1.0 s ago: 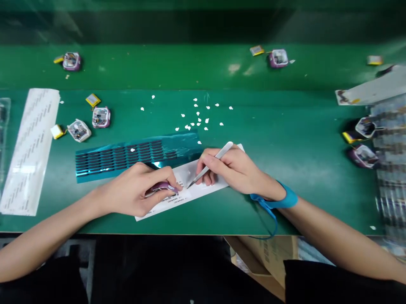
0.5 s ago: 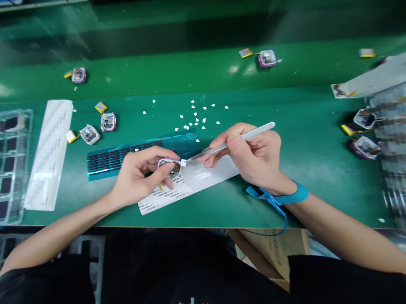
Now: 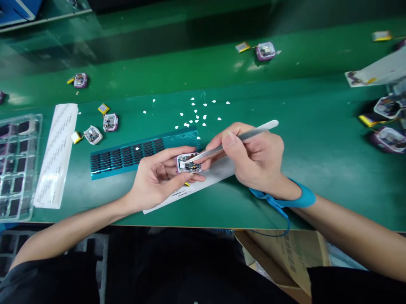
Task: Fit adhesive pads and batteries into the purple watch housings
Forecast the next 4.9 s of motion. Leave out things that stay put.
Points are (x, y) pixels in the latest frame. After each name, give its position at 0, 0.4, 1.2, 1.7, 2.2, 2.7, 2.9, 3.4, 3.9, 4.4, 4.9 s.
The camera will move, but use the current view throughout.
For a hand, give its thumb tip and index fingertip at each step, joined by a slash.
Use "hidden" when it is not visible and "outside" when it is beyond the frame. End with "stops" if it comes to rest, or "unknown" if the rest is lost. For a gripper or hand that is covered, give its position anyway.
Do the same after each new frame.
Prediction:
metal tweezers: (233, 142) (233, 144) (260, 149) (204, 143) (202, 143) (211, 153) (236, 124) (219, 173) (207, 182) (205, 184) (211, 179)
purple watch housing with battery: (189, 163) (188, 166) (181, 167) (153, 141) (159, 151) (173, 169) (174, 177) (164, 129) (161, 139) (168, 141) (168, 139)
left hand: (196, 177)/(197, 152) (195, 179)/(196, 155) (181, 166)/(188, 155) (147, 141)/(152, 142) (153, 149)/(165, 150) (166, 164)/(173, 167) (167, 174)/(177, 176) (161, 129)/(164, 136) (169, 139)/(157, 147) (174, 142)/(160, 149) (177, 141)/(162, 145)
right hand: (221, 134)/(208, 154) (220, 137)/(207, 156) (250, 143)/(223, 150) (188, 146)/(179, 154) (195, 147)/(186, 153) (197, 149)/(182, 152) (219, 122)/(203, 119) (215, 167)/(190, 164) (202, 175)/(188, 169) (201, 179)/(180, 174) (198, 171)/(178, 169)

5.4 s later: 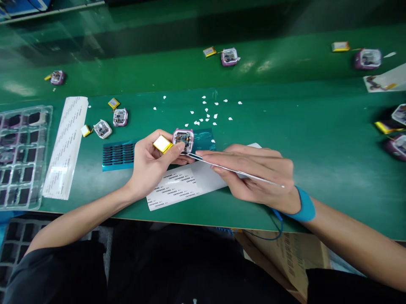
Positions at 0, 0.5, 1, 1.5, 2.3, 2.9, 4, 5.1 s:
metal tweezers: (235, 171) (234, 184) (229, 179) (217, 180) (232, 182) (226, 190) (260, 184) (238, 159)
purple watch housing with battery: (183, 141) (181, 140) (166, 102) (115, 74) stops
purple watch housing with battery: (229, 57) (229, 57) (229, 57) (220, 92) (205, 154) (199, 157) (207, 167) (201, 157)
left hand: (193, 142)/(179, 145) (190, 140)/(178, 144) (170, 103)/(162, 94) unknown
right hand: (215, 165)/(200, 161) (215, 173)/(197, 172) (217, 171)/(211, 166) (209, 174)/(202, 168) (216, 155)/(213, 146) (215, 162)/(205, 157) (221, 159)/(216, 155) (235, 135)/(218, 125)

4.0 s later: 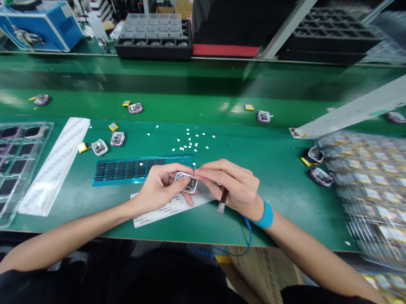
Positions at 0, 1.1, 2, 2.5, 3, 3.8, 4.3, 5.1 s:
metal tweezers: (224, 198) (212, 179) (202, 203) (247, 185) (201, 171) (201, 173) (233, 159) (212, 172)
purple watch housing with battery: (186, 182) (182, 175) (184, 180) (188, 216) (189, 222) (188, 216) (176, 190) (182, 192)
white adhesive pad sheet: (183, 201) (183, 201) (183, 201) (183, 201) (187, 186) (189, 186) (184, 191) (184, 191)
left hand: (197, 178)/(197, 178) (192, 172)/(190, 169) (187, 179)/(184, 180) (190, 209)/(200, 207) (189, 219)/(188, 222) (175, 215)/(191, 225) (182, 193)/(190, 188) (189, 205)/(191, 187)
right hand: (198, 178)/(194, 175) (209, 160)/(197, 152) (197, 179)/(184, 170) (228, 171)/(200, 184) (186, 173)/(186, 182) (190, 171)/(192, 187) (223, 154)/(212, 170) (199, 169)/(192, 191)

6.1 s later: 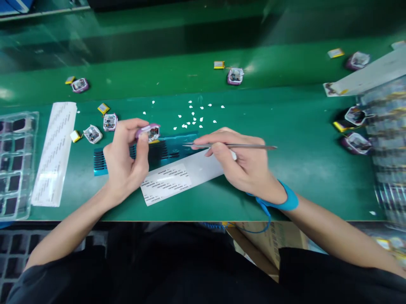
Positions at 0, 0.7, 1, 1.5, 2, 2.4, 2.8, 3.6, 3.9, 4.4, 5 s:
metal tweezers: (230, 146) (206, 148) (211, 153) (215, 152) (225, 167) (211, 182) (204, 190) (211, 182) (210, 178) (210, 180) (211, 170)
purple watch housing with battery: hidden hidden (172, 163) (175, 172) hidden hidden hidden hidden (144, 105) (105, 57) (105, 57)
purple watch housing with battery: (235, 76) (235, 76) (235, 76) (235, 76) (235, 76) (235, 76) (235, 76) (235, 76) (235, 76) (202, 73) (195, 160)
left hand: (152, 136)/(154, 126) (158, 130)/(162, 126) (175, 164)/(181, 166) (175, 165)/(182, 170) (146, 120)/(149, 129) (168, 142)/(154, 149) (171, 148)/(156, 156) (175, 146)/(166, 141) (148, 110)/(144, 100) (198, 74)/(197, 72) (200, 151)/(189, 149)
right hand: (215, 146)/(195, 147) (195, 153)/(183, 156) (195, 157)/(186, 157) (204, 148)/(186, 147) (206, 155)/(190, 149) (198, 171)/(180, 170) (187, 180)/(176, 177) (195, 169)/(182, 163) (197, 167)/(187, 161) (197, 172)/(186, 164) (207, 156)/(195, 153)

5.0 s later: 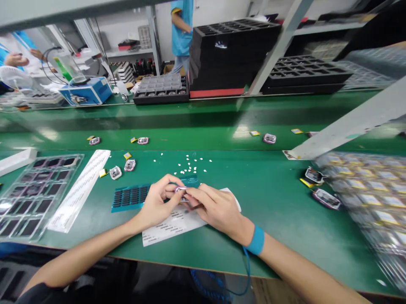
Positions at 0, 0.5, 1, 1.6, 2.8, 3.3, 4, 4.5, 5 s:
metal tweezers: (198, 207) (197, 215) (203, 210) (202, 203) (203, 197) (200, 193) (197, 190) (196, 190) (200, 185)
purple watch housing with battery: (181, 193) (177, 193) (179, 193) (178, 195) (180, 196) (166, 218) (164, 214) stops
left hand: (188, 190)/(182, 189) (181, 192)/(178, 192) (182, 193)/(184, 190) (186, 195)/(187, 191) (185, 199)/(187, 194) (165, 223)/(173, 221) (165, 218)/(172, 215) stops
right hand: (194, 195)/(187, 192) (189, 197)/(184, 193) (191, 193)/(186, 192) (202, 186)/(191, 179) (185, 196)/(184, 196) (185, 193)/(186, 201) (185, 186)/(184, 203) (185, 187)/(185, 203) (189, 181)/(186, 197)

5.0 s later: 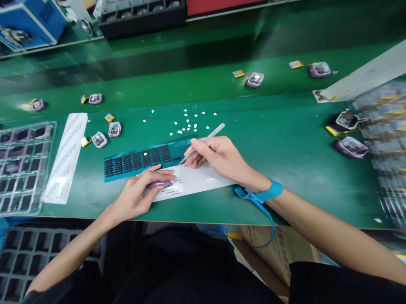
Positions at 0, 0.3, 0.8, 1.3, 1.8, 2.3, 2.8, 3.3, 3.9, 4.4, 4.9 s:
metal tweezers: (202, 144) (198, 149) (196, 152) (231, 126) (220, 137) (217, 138) (217, 138) (218, 143) (207, 146) (207, 142) (211, 155)
purple watch housing with battery: (160, 184) (167, 160) (177, 196) (174, 159) (187, 161) (187, 163) (187, 163) (184, 164) (167, 151) (173, 156) (183, 170)
blue film with black foam strips: (152, 160) (152, 160) (152, 160) (152, 160) (152, 160) (152, 160) (152, 160) (152, 160) (152, 160) (162, 152) (163, 154)
left hand: (161, 185)/(168, 182) (170, 165)/(168, 162) (172, 196)/(182, 197) (182, 166)/(181, 154) (196, 173)/(196, 154) (195, 174)/(195, 155) (196, 174)/(195, 155) (188, 165)/(193, 156) (167, 148)/(166, 148) (171, 157)/(178, 154) (179, 169)/(187, 165)
right hand: (187, 141)/(185, 161) (182, 150)/(184, 167) (180, 154)/(183, 169) (216, 119)/(200, 141) (201, 136)/(193, 157) (199, 135)/(193, 156) (200, 134)/(194, 155) (197, 144)/(191, 161) (189, 150)/(189, 161) (193, 147)/(193, 159) (198, 153)/(193, 155)

